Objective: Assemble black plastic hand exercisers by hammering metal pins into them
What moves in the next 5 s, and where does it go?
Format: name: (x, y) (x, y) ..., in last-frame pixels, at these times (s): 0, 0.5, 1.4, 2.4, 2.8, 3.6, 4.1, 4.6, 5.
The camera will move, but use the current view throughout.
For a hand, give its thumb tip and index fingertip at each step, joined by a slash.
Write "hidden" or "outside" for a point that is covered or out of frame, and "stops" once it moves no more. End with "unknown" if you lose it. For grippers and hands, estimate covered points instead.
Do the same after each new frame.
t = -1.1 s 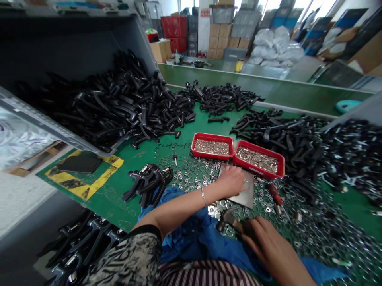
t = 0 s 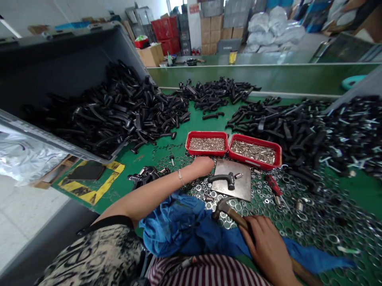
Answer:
black hand exerciser body with spring: (227, 179) (227, 179) (227, 179) (230, 180) (240, 194) (234, 193) (239, 196) (238, 199) (238, 205)
black curved plastic handle: (213, 115) (213, 115) (213, 115) (213, 115) (213, 115) (217, 113) (214, 97) (221, 187) (228, 184)
wooden-handled claw hammer: (248, 228) (250, 228) (247, 228) (266, 194) (276, 203) stops
left hand: (208, 167)/(209, 168) (196, 169)/(199, 170) (206, 169)/(209, 167) (234, 189)/(234, 164) (242, 207)/(236, 176) (211, 119)/(213, 114) (212, 106)/(213, 103) (228, 179)/(229, 186) (233, 180)/(231, 189)
right hand: (242, 228)/(244, 221) (247, 232)/(245, 222) (244, 229)/(244, 222) (266, 195)/(257, 175) (251, 194)/(247, 185) (245, 191)/(242, 186) (249, 195)/(247, 188) (240, 183)/(242, 192) (238, 188)/(240, 194)

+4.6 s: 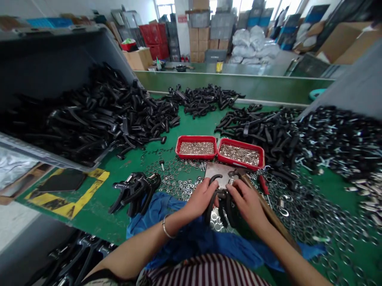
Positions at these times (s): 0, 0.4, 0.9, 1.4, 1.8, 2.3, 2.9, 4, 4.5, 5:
black hand exerciser body with spring: (227, 202) (227, 207) (228, 200) (232, 224) (224, 191) (223, 193) (223, 193) (223, 193) (224, 190) (225, 190)
black curved plastic handle: (211, 191) (217, 188) (218, 187) (237, 211) (225, 175) (217, 182) stops
left hand: (218, 182)/(219, 189) (222, 184)/(221, 192) (221, 190)/(218, 186) (242, 240)/(228, 205) (230, 178)/(224, 172) (195, 186)/(197, 186) (201, 177)/(202, 178) (201, 178)/(201, 179) (199, 181)/(199, 182) (199, 172)/(200, 173)
right hand: (228, 186)/(230, 194) (226, 191)/(229, 197) (230, 192)/(230, 197) (233, 217)/(228, 210) (238, 161)/(236, 159) (238, 153)/(240, 153) (236, 152)/(235, 151) (238, 173)/(238, 170) (233, 178)/(234, 181) (232, 173)/(233, 176)

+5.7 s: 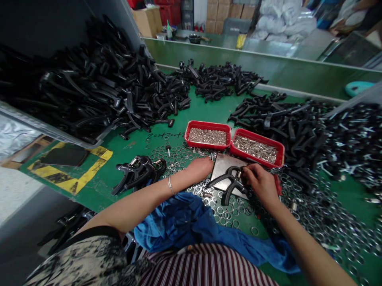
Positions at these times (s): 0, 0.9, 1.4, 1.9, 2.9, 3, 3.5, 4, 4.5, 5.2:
black hand exerciser body with spring: (234, 184) (232, 188) (233, 186) (231, 188) (231, 188) (231, 188) (231, 188) (231, 188) (230, 178) (229, 178)
black curved plastic handle: (225, 176) (224, 177) (235, 171) (235, 172) hidden hidden hidden hidden (241, 186) (240, 189)
wooden-handled claw hammer: (266, 214) (275, 202) (286, 201) (290, 203) (294, 242) stops
left hand: (210, 168)/(209, 169) (207, 166)/(208, 167) (233, 176)/(229, 178) (241, 190)/(236, 166) (191, 164)/(192, 165) (188, 167)/(189, 168) (195, 167)/(195, 169) (195, 168)/(195, 168) (184, 168)/(185, 167) (220, 169)/(220, 167)
right hand: (245, 169)/(245, 172) (261, 186)/(264, 180) (274, 195)/(273, 186) (274, 200)/(267, 180) (220, 164)/(219, 165) (212, 159)/(212, 162) (213, 160)/(212, 160) (210, 161)/(209, 161) (239, 161)/(238, 162) (240, 177)/(238, 177)

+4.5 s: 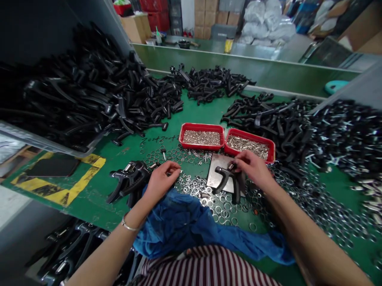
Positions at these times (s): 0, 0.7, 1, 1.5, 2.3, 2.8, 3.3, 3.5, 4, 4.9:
black curved plastic handle: (236, 184) (236, 187) (235, 186) (233, 185) (236, 191) (239, 184) (242, 187) (242, 187) (240, 186) (237, 187)
wooden-handled claw hammer: (285, 229) (285, 229) (285, 229) (285, 229) (285, 229) (286, 226) (286, 209) (273, 205) (283, 214) (285, 211)
left hand: (180, 170)/(180, 169) (215, 169)/(215, 166) (225, 164)/(225, 163) (231, 160)/(232, 159) (228, 161)/(228, 161) (232, 165)/(230, 165) (217, 158)/(218, 157) (217, 160)/(216, 157) (236, 163)/(237, 164) (238, 170)/(236, 165)
right hand: (233, 160)/(232, 161) (235, 175)/(233, 176) (236, 176)/(233, 176) (237, 177)/(234, 177) (238, 181)/(235, 182) (273, 208)/(273, 199) (277, 207)/(272, 208) (265, 197)/(265, 207) (268, 198)/(260, 205) (272, 195)/(267, 205)

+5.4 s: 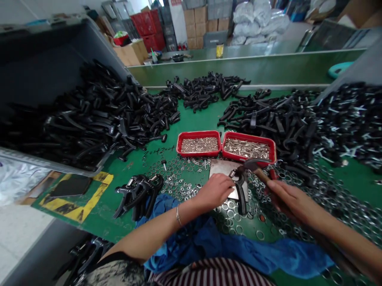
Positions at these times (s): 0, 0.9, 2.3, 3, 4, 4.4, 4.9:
wooden-handled claw hammer: (284, 199) (272, 238) (272, 238) (272, 238) (275, 238) (278, 240) (286, 239)
red-handled screwdriver: (273, 176) (271, 173) (256, 166) (264, 152) (263, 176) stops
left hand: (230, 186)/(232, 184) (208, 166)/(209, 164) (229, 204)/(230, 199) (231, 206)/(231, 204) (231, 176)/(231, 178) (234, 178)/(231, 178) (235, 178)/(230, 179)
right hand: (267, 184)/(266, 197) (267, 177)/(276, 182) (248, 167)/(249, 166) (256, 155)/(253, 154) (273, 245)/(270, 228) (270, 238)/(269, 222) (275, 234)/(272, 218)

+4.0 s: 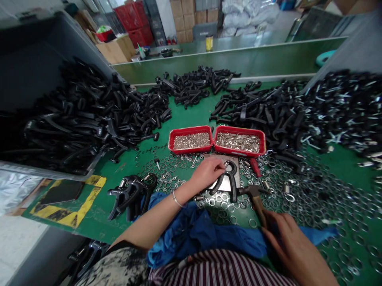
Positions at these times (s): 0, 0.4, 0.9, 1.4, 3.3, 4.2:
black hand exerciser body with spring: (221, 178) (220, 179) (224, 173) (221, 173) (130, 197) (110, 198)
black curved plastic handle: (232, 181) (232, 182) (232, 182) (232, 181) (143, 197) (129, 200)
wooden-handled claw hammer: (266, 224) (268, 226) (275, 224) (284, 214) (258, 202) hidden
bunch of assembled black hand exercisers: (133, 194) (133, 194) (133, 194) (133, 194) (133, 194) (109, 196)
left hand: (223, 170)/(223, 171) (226, 171)/(223, 171) (227, 171)/(223, 172) (226, 180)/(220, 171) (112, 211)/(117, 198) (100, 214)/(108, 207)
right hand: (265, 231)/(262, 215) (262, 225)/(261, 210) (266, 220)/(264, 206) (275, 216)/(267, 210) (212, 200)/(214, 195) (100, 205)/(109, 186)

